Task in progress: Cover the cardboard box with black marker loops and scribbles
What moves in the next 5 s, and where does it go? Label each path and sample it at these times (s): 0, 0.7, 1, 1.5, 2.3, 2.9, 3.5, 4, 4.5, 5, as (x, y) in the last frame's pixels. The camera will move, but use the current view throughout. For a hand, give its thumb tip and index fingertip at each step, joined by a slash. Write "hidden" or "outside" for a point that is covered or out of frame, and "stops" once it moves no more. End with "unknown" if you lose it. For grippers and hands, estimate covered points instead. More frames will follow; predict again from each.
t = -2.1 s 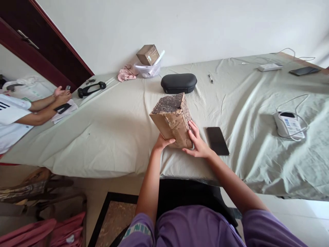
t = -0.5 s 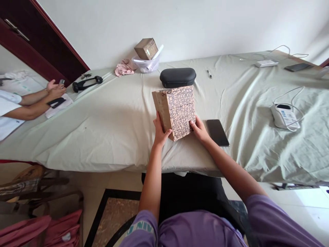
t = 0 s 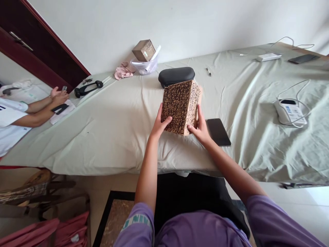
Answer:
cardboard box with black scribbles: (181, 107) (174, 105) (174, 106) (175, 106) (175, 108) (176, 108) (175, 106) (175, 107) (172, 106) (172, 106)
black marker: hidden hidden (195, 112) (194, 110) (193, 115) (219, 91) (203, 122) (203, 124) (215, 97) (200, 117)
black marker cap: hidden hidden (194, 103) (191, 107) (190, 112) (192, 114) stops
left hand: (172, 117)/(163, 104) (168, 117)/(163, 105) (166, 118)/(167, 108) (167, 118)/(168, 108) (167, 120)/(167, 109) (167, 119)/(167, 108) (168, 119)/(167, 107) (168, 120)/(166, 107) (165, 119)/(165, 110) (164, 120)/(165, 110)

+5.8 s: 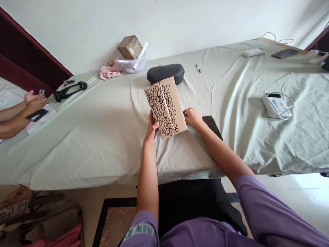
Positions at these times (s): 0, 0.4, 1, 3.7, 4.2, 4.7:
cardboard box with black scribbles: (166, 107) (167, 109) (169, 112) (165, 107) (160, 121) (170, 106)
black marker: (187, 114) (187, 111) (189, 105) hidden (181, 118) (181, 118)
black marker cap: (185, 113) (186, 108) (190, 99) hidden hidden hidden
right hand: (183, 115)/(183, 113) (180, 109)/(180, 110) (192, 94)/(189, 106) (181, 103)/(169, 105) (176, 116)/(168, 115) (179, 123)/(174, 117)

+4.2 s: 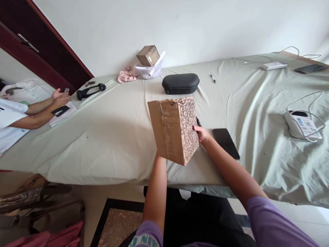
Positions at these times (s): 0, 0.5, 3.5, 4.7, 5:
cardboard box with black scribbles: (174, 129) (184, 115) (185, 113) (180, 116) (180, 115)
black smartphone: (226, 143) (226, 143) (218, 144) (222, 138) (222, 138)
right hand: (191, 127)/(182, 124) (192, 133)/(187, 126) (226, 137)/(221, 143) (195, 130)/(187, 118) (188, 133)/(188, 116)

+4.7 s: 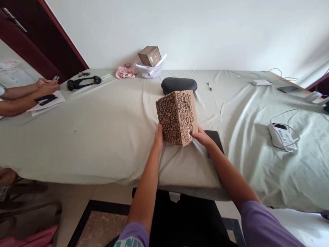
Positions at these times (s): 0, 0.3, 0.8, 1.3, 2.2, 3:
left hand: (160, 123)/(164, 119) (170, 132)/(162, 116) (172, 137)/(163, 117) (166, 137)/(165, 122) (174, 145)/(171, 136) (174, 140)/(168, 133)
right hand: (191, 132)/(183, 120) (183, 134)/(184, 118) (190, 129)/(183, 117) (192, 135)/(191, 115) (181, 151)/(190, 118) (181, 149)/(193, 116)

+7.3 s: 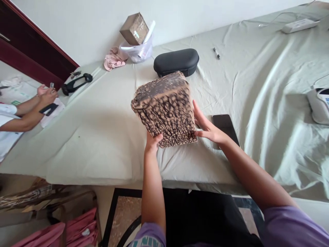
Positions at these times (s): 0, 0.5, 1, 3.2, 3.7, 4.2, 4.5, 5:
cardboard box with black scribbles: (166, 110) (156, 108) (156, 109) hidden hidden (172, 104) (162, 107) (166, 106)
black marker: hidden (192, 111) (197, 110) (204, 109) (195, 109) (261, 70) (231, 106) (199, 121)
black marker cap: hidden (187, 108) (192, 107) hidden hidden (195, 109) stops
left hand: (161, 134)/(157, 121) (147, 123)/(151, 116) (148, 125)/(153, 119) unknown
right hand: (192, 133)/(191, 102) (194, 114)/(191, 110) (194, 112)/(193, 113) (164, 107)/(164, 111) (162, 112)/(159, 115) (217, 61)/(234, 66) (243, 98)/(217, 103) (199, 133)/(196, 127)

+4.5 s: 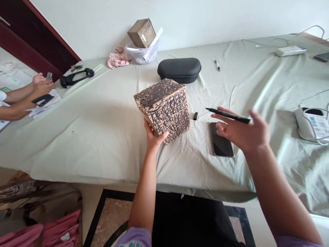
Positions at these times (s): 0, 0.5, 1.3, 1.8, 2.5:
cardboard box with black scribbles: (163, 110) (167, 109) (172, 110) stops
black marker: (229, 115) (197, 127) (195, 130) (194, 131) hidden
left hand: (169, 132)/(147, 115) (173, 132)/(148, 115) (177, 135)/(152, 115) stops
right hand: (241, 109)/(216, 111) (196, 139)/(194, 133) (190, 138)/(191, 110) (189, 141)/(187, 113) (188, 136)/(188, 113)

